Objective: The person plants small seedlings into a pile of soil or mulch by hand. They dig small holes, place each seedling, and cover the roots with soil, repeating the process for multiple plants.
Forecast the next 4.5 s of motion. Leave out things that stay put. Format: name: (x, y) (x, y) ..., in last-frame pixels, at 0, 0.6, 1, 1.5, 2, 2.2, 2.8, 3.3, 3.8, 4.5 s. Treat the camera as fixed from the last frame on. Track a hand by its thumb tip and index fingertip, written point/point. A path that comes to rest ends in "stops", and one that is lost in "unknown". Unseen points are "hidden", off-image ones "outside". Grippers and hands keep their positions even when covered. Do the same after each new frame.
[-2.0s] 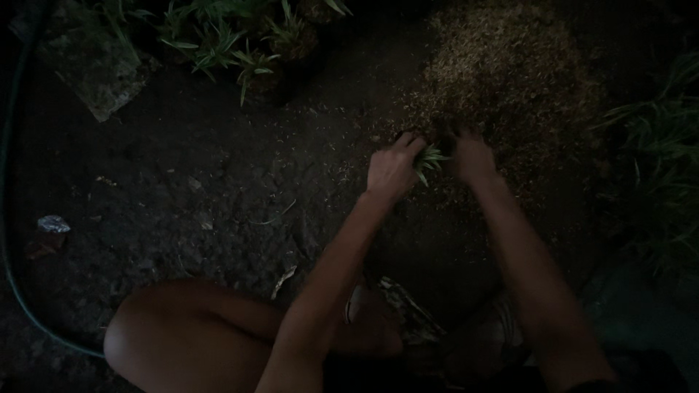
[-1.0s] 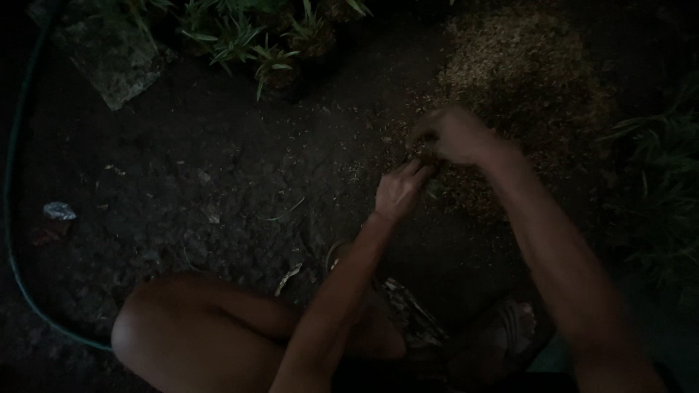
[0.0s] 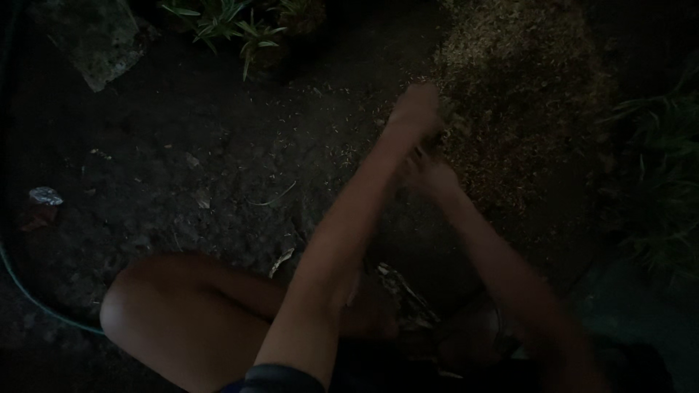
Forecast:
green seedling in black nursery bag: (428, 133) (428, 129) (418, 132) (414, 137) (416, 134) (419, 138) (420, 136) (420, 138) (419, 140) (426, 69)
left hand: (433, 122)/(428, 105) (424, 122)/(424, 110) (408, 135)/(415, 114) (387, 158)/(372, 136) (392, 143)/(401, 119) (401, 139)/(412, 124) (398, 130)/(390, 116) (397, 135)/(392, 126) (396, 145)/(389, 131) (379, 105)/(426, 94)
right hand: (404, 168)/(397, 142) (368, 176)/(372, 144) (418, 166)/(429, 132) (420, 158)/(435, 131) (425, 124)/(423, 105) (429, 130)/(426, 96) (439, 137)/(453, 113) (433, 137)/(443, 140) (432, 144)/(437, 148) (450, 87)/(450, 90)

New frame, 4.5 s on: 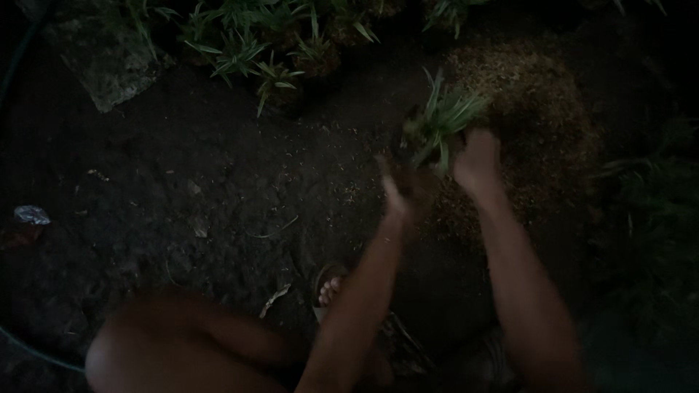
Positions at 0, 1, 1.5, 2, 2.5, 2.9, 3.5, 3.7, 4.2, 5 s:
green seedling in black nursery bag: (435, 126) (419, 21) hidden hidden hidden hidden hidden hidden hidden hidden
small black plastic nursery bag: hidden hidden hidden hidden outside outside outside outside outside (550, 214)
left hand: (388, 155)/(432, 147) (455, 202)/(437, 159) (470, 159)/(461, 135) (465, 224)/(502, 181) (496, 323)/(523, 280) (430, 284)/(445, 253) (456, 293)/(463, 252) (586, 348)/(628, 326) outside (547, 170)/(549, 142)
right hand: (457, 144)/(456, 146) (422, 26)/(425, 41) (508, 128)/(510, 131) outside outside outside outside outside outside (655, 236)/(665, 209)

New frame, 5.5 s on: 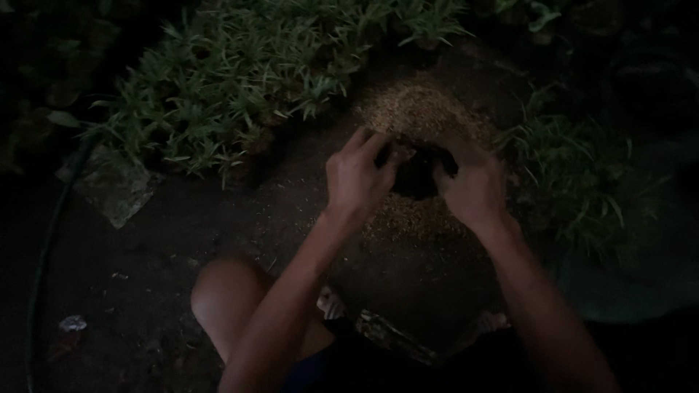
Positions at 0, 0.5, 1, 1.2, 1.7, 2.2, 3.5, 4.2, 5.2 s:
small black plastic nursery bag: (416, 171) (595, 192) (594, 295) (578, 297) (601, 292) (601, 292) (587, 290) (584, 287) hidden
left hand: (396, 154)/(389, 139) (420, 193)/(424, 170) (428, 224)/(428, 209) (419, 228)/(424, 216) (423, 264)/(434, 246) (433, 248)/(452, 239) (423, 239)/(422, 219) (382, 259)/(396, 223) (286, 159)/(245, 137)
right hand: (435, 162)/(440, 136) (633, 190)/(638, 166) (610, 315)/(619, 310) (593, 315)/(604, 310) (639, 348)/(665, 340) outside (589, 297)/(604, 304) (608, 291)/(611, 303) (348, 156)/(356, 148)

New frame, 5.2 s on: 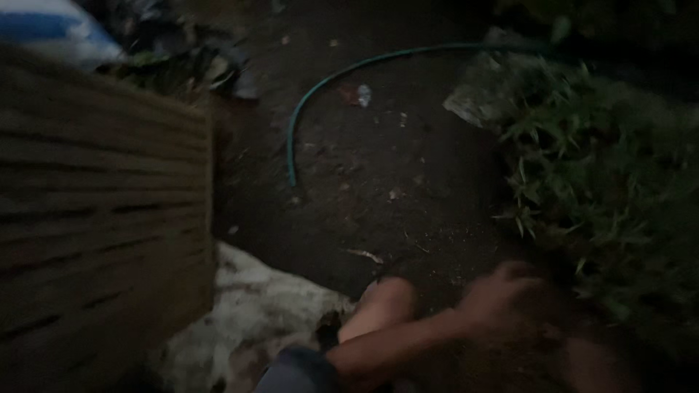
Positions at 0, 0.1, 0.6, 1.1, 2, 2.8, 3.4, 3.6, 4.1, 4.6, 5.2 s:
large dirty dark plastic sheet: hidden (227, 73) (227, 73) (227, 73) (265, 49) (266, 56) (265, 56) (266, 47) (249, 35) (247, 30) (219, 49)
left hand: (522, 323)/(543, 280) (486, 314)/(495, 268) (282, 205)/(272, 194) (250, 95)/(248, 107) (258, 106)/(256, 109) (250, 76)/(246, 71) (241, 60)/(242, 63) (239, 96)/(240, 97) (242, 103)/(242, 109) (283, 70)/(258, 54) (254, 66)/(256, 70)
right hand: (528, 334)/(538, 340) (523, 340)/(534, 346) (435, 179)/(432, 156) (269, 44)/(262, 36) (277, 0)/outside (256, 61)/(247, 62) (254, 41)/(254, 48) outside outside (208, 3)/outside (265, 67)/(272, 69)

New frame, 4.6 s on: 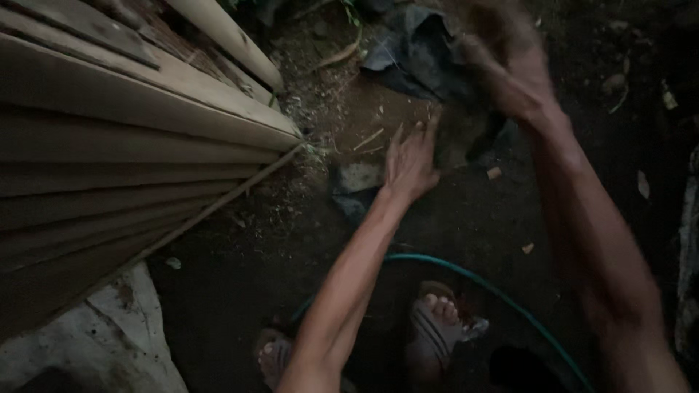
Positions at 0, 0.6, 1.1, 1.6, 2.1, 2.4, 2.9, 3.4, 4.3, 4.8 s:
large dirty dark plastic sheet: (464, 131) (406, 50) outside outside outside outside hidden hidden hidden hidden
torn piece of dirty dark plastic: hidden (438, 209) (508, 197) (534, 174) outside hidden hidden hidden outside outside
left hand: (430, 166)/(433, 115) (411, 106)/(406, 106) outside (421, 66)/(415, 41) (676, 184)/(624, 93) unknown
right hand: (478, 49)/(481, 20) (419, 146)/(422, 148) (511, 171)/(510, 167) (535, 151)/(535, 144) unknown

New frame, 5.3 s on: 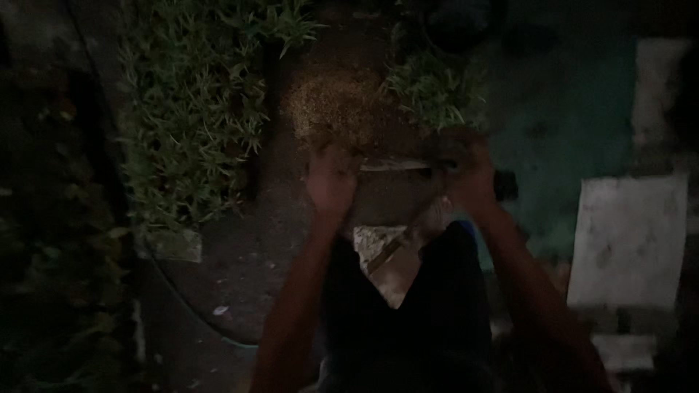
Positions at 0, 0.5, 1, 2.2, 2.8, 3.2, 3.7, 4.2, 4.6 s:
small black plastic nursery bag: (417, 175) (417, 175) (417, 175) (417, 175) (412, 187) (413, 182) (405, 184) (384, 179) (377, 187)
torn piece of dirty dark plastic: (399, 162) (385, 152) (386, 150) (486, 154) (492, 159) (442, 158) (451, 159) (407, 163) (390, 170)
left hand: (348, 170)/(340, 148) (379, 151)/(379, 148) (369, 150)/(377, 146) (419, 164)/(411, 149) (403, 171)/(402, 170) (404, 165)/(406, 161) (397, 164)/(396, 156) (373, 165)/(371, 159) (372, 169)/(370, 163)
right hand: (436, 170)/(438, 157) (415, 161)/(400, 155) (386, 148)/(399, 152) (493, 164)/(503, 157) (494, 167)/(508, 163) (434, 170)/(435, 161) (450, 163)/(458, 158) (411, 169)/(414, 163) (396, 175)/(398, 173)

